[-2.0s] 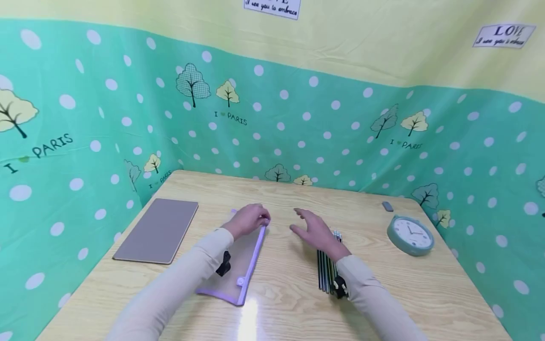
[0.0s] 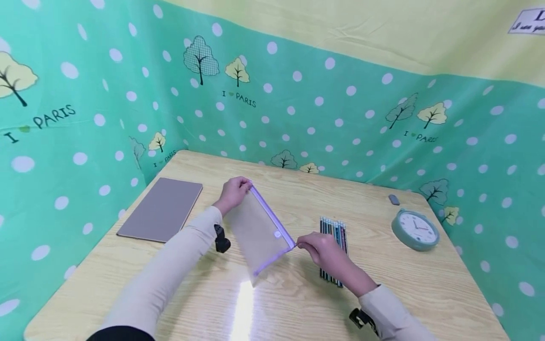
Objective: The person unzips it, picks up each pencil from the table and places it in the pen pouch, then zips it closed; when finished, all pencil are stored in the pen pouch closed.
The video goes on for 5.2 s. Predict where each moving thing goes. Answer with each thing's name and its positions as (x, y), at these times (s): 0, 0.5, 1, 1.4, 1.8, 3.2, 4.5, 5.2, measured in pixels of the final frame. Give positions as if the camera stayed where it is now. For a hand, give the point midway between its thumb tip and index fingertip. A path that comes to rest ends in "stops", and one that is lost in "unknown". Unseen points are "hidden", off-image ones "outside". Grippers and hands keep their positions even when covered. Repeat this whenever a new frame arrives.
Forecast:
translucent pen pouch with purple zipper: (259, 231) (275, 224) (266, 213) (265, 215) (265, 213) (266, 209) (277, 213) (279, 215)
black pencil: hidden hidden hidden hidden (349, 256) (322, 199) (294, 201) (284, 205)
left hand: (249, 184) (260, 179) (257, 212) (257, 210) (258, 208) (262, 205) (264, 208) (267, 208)
right hand: (294, 245) (300, 236) (274, 242) (296, 223) (346, 230) (339, 178) (292, 191) (290, 193)

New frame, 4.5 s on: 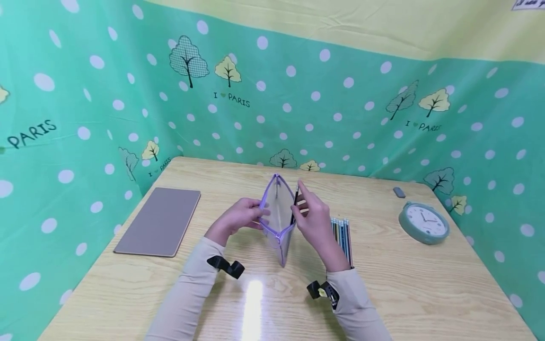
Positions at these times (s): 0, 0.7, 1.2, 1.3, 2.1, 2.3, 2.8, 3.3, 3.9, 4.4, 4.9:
black pencil: (295, 205) (285, 208) hidden hidden hidden hidden hidden hidden (280, 208) (277, 211) (277, 212)
red pencil: hidden hidden hidden (350, 253) (352, 251) (352, 251) (347, 211) (308, 196) (287, 205) (291, 203) (292, 204)
right hand: (293, 194) (291, 196) (317, 202) (331, 210) (346, 226) (346, 224) (359, 182) (333, 176) (300, 182) (293, 188) (291, 189)

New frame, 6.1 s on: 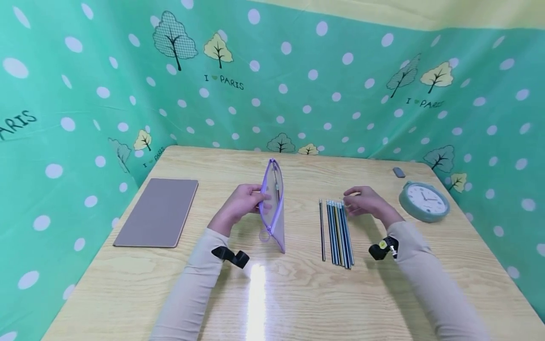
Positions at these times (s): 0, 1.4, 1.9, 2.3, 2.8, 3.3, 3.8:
light blue pencil: (348, 234) (348, 233) (354, 226) (343, 210) (329, 195) (307, 183) (290, 188)
right hand: (342, 197) (342, 206) (350, 197) (349, 178) (341, 163) (331, 154) (309, 160)

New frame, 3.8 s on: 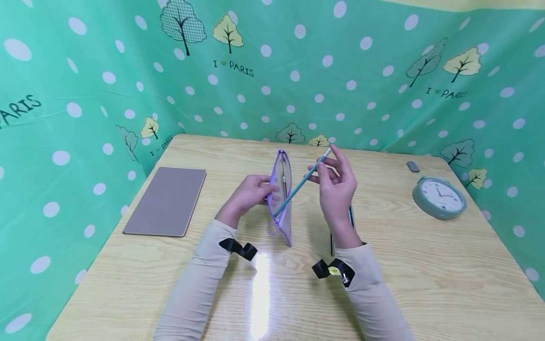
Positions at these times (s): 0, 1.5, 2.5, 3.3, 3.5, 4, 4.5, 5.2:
light blue pencil: (302, 183) (300, 184) hidden (286, 194) stops
right hand: (323, 153) (300, 165) unknown

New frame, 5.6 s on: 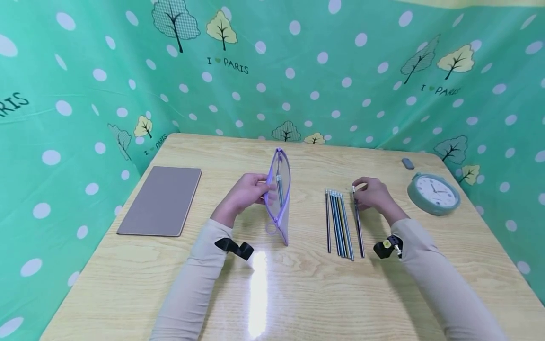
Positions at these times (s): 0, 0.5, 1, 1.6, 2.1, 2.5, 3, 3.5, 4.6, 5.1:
dark blue pencil: (358, 222) (349, 204) (325, 181) (302, 180) (301, 184) (298, 183) (295, 185) (295, 186) hidden hidden
right hand: (353, 190) (353, 173) (346, 151) (323, 155) (313, 158) (302, 163) (297, 166) (296, 168) (327, 170) (340, 194)

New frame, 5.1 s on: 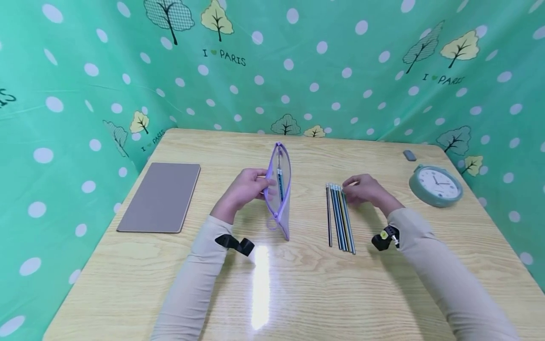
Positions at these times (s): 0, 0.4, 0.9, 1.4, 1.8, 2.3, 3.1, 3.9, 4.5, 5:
teal pencil: (348, 221) (350, 220) (348, 220) (360, 204) (347, 183) (333, 164) (306, 174) (301, 179) (296, 180) hidden
right hand: (341, 189) (341, 192) (340, 192) (355, 172) (359, 146) (361, 138) (325, 145) (302, 159) (296, 163) (300, 160)

